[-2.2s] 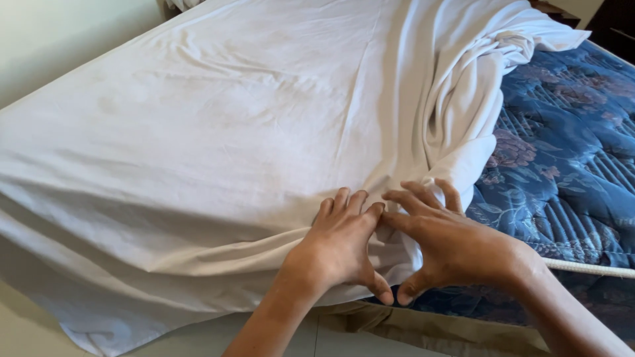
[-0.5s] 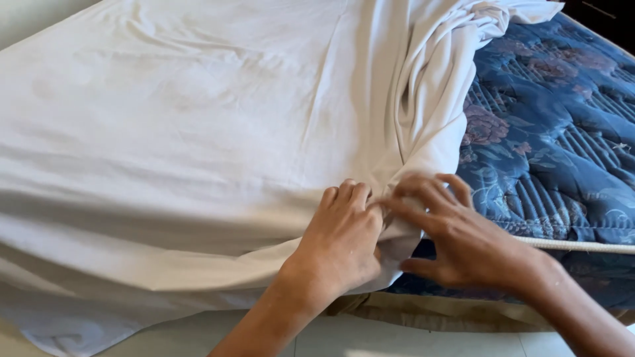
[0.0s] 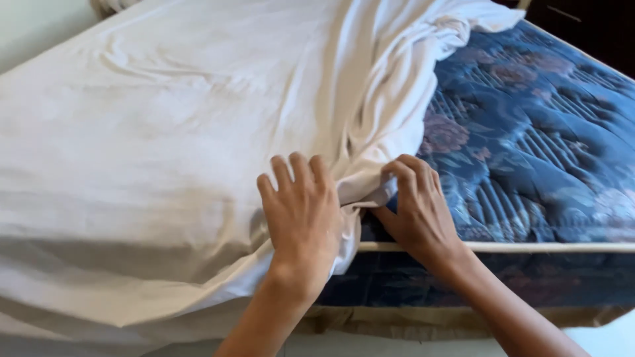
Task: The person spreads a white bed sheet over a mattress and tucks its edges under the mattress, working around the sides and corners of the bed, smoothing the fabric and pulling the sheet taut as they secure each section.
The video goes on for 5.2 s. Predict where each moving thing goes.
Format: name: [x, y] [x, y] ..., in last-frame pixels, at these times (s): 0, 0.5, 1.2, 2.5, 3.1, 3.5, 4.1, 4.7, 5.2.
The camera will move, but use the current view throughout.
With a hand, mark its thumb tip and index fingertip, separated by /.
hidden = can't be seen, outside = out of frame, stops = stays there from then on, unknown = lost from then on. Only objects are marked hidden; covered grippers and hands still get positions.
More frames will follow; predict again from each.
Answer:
white bed sheet: [198, 119] [252, 111] [313, 110] [340, 111] [335, 103] [292, 121] [305, 133] [296, 121] [282, 123]
left hand: [333, 207]/[308, 166] [352, 196]/[337, 173] [409, 230]/[388, 213] [388, 229]/[358, 180] [371, 209]/[355, 182] [402, 221]/[368, 178] [474, 269]/[467, 219] [432, 239]/[419, 194] [463, 239]/[438, 188]
right hand: [371, 207]/[393, 155] [394, 177]/[381, 133] [429, 199]/[398, 177] [394, 191]/[388, 172] [413, 220]/[395, 165] [435, 213]/[410, 178] [525, 249]/[488, 217] [454, 256]/[437, 191] [488, 253]/[457, 213]

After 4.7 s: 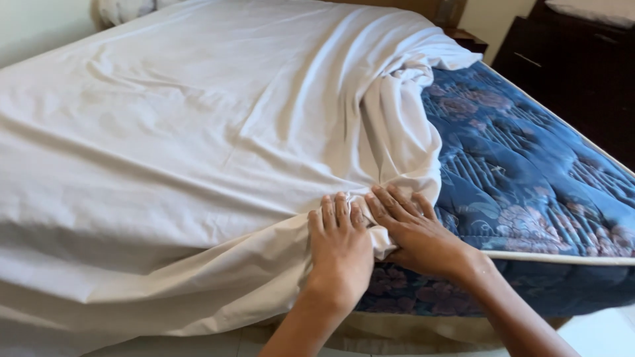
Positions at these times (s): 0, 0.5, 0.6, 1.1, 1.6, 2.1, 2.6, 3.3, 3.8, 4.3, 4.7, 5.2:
white bed sheet: [233, 124] [223, 127] [222, 127] [271, 128] [310, 115] [352, 114] [395, 100] [318, 114] [304, 135] [293, 145] [276, 145] [284, 140]
left hand: [361, 240]/[351, 197] [388, 239]/[370, 192] [378, 243]/[375, 196] [417, 230]/[398, 192] [402, 224]/[394, 193] [420, 254]/[416, 213] [450, 253]/[423, 198] [367, 217]/[349, 197] [399, 246]/[395, 232] [401, 267]/[400, 232] [391, 218]/[378, 182] [368, 196]/[363, 163]
right hand: [382, 257]/[366, 194] [413, 254]/[387, 216] [426, 261]/[394, 238] [441, 251]/[417, 208] [446, 235]/[413, 208] [471, 237]/[428, 221] [457, 208]/[444, 168] [383, 202]/[377, 188] [429, 239]/[422, 229] [427, 271]/[419, 216] [436, 234]/[439, 187] [420, 209]/[413, 168]

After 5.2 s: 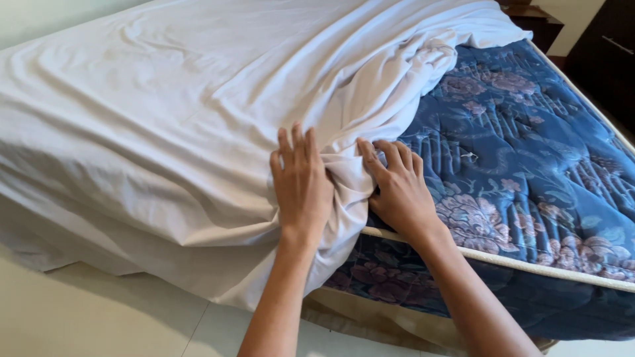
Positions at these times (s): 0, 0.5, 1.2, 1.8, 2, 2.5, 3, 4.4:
white bed sheet: [218, 94] [215, 90] [217, 90] [214, 89] [219, 92] [212, 93] [236, 100] [246, 19]
left hand: [313, 165]/[307, 129] [371, 219]/[352, 159] [382, 208]/[375, 169] [336, 184]/[325, 146] [360, 217]/[331, 161] [347, 213]/[340, 171] [397, 265]/[397, 208] [401, 119]/[374, 78]
right hand: [368, 186]/[361, 140] [371, 187]/[361, 152] [411, 204]/[395, 173] [359, 210]/[347, 173] [359, 213]/[349, 160] [376, 195]/[363, 164] [423, 242]/[396, 209] [400, 110]/[395, 77]

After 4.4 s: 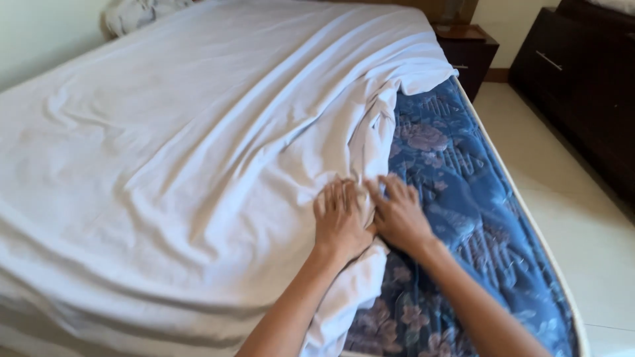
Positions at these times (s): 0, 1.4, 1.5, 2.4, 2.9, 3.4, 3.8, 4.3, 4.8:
white bed sheet: [208, 139] [224, 111] [224, 111] [224, 111] [224, 111] [224, 111] [224, 111] [314, 47] [319, 39]
left hand: [378, 225]/[347, 181] outside outside outside outside [394, 17]/[375, 9] [363, 49]/[349, 41] [357, 67]/[349, 59] [354, 61]/[351, 62]
right hand: [377, 211]/[369, 179] outside outside outside outside [409, 18]/[400, 11] [376, 45]/[370, 32] [369, 62]/[364, 54] [371, 52]/[370, 53]

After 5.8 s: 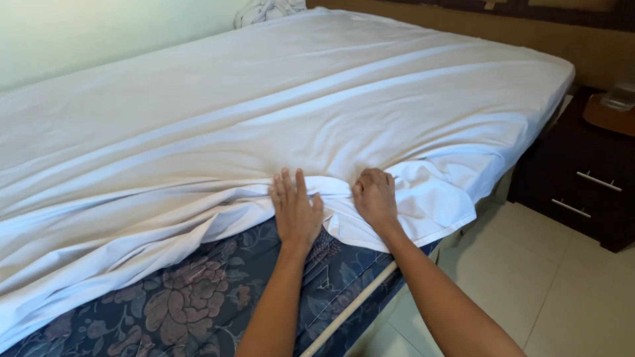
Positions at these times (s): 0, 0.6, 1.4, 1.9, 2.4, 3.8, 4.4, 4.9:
white bed sheet: [258, 124] [257, 126] [259, 127] [274, 118] [284, 120] [302, 126] [308, 120] [286, 121]
left hand: [317, 195]/[297, 170] [306, 210]/[299, 208] [331, 212]/[319, 193] [402, 199]/[383, 175] [395, 194]/[389, 189] [462, 180]/[448, 165] [462, 173]/[458, 170] [418, 184]/[407, 172]
right hand: [356, 185]/[358, 183] [360, 204]/[360, 206] [401, 195]/[400, 178] [407, 188]/[405, 178] [417, 186]/[420, 182] [483, 175]/[480, 167] [473, 184]/[470, 167] [425, 204]/[423, 188]

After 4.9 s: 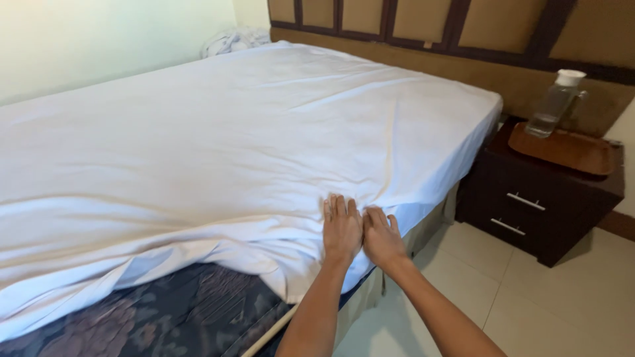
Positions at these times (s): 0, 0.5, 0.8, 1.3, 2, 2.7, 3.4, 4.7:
white bed sheet: [248, 149] [232, 160] [227, 156] [223, 170] [205, 200] [202, 222] [208, 239] [207, 257]
left hand: [359, 213]/[350, 201] [319, 244]/[308, 223] [270, 253]/[261, 233] [273, 267]/[265, 267] [276, 276]/[267, 264] [266, 310]/[258, 277] [271, 313]/[264, 312] [292, 355]/[276, 321]
right hand: [367, 232]/[366, 216] [323, 251]/[322, 231] [290, 252]/[297, 230] [296, 271]/[303, 269] [298, 278]/[302, 275] [280, 315]/[298, 286] [289, 319]/[308, 282] [303, 350]/[307, 337]

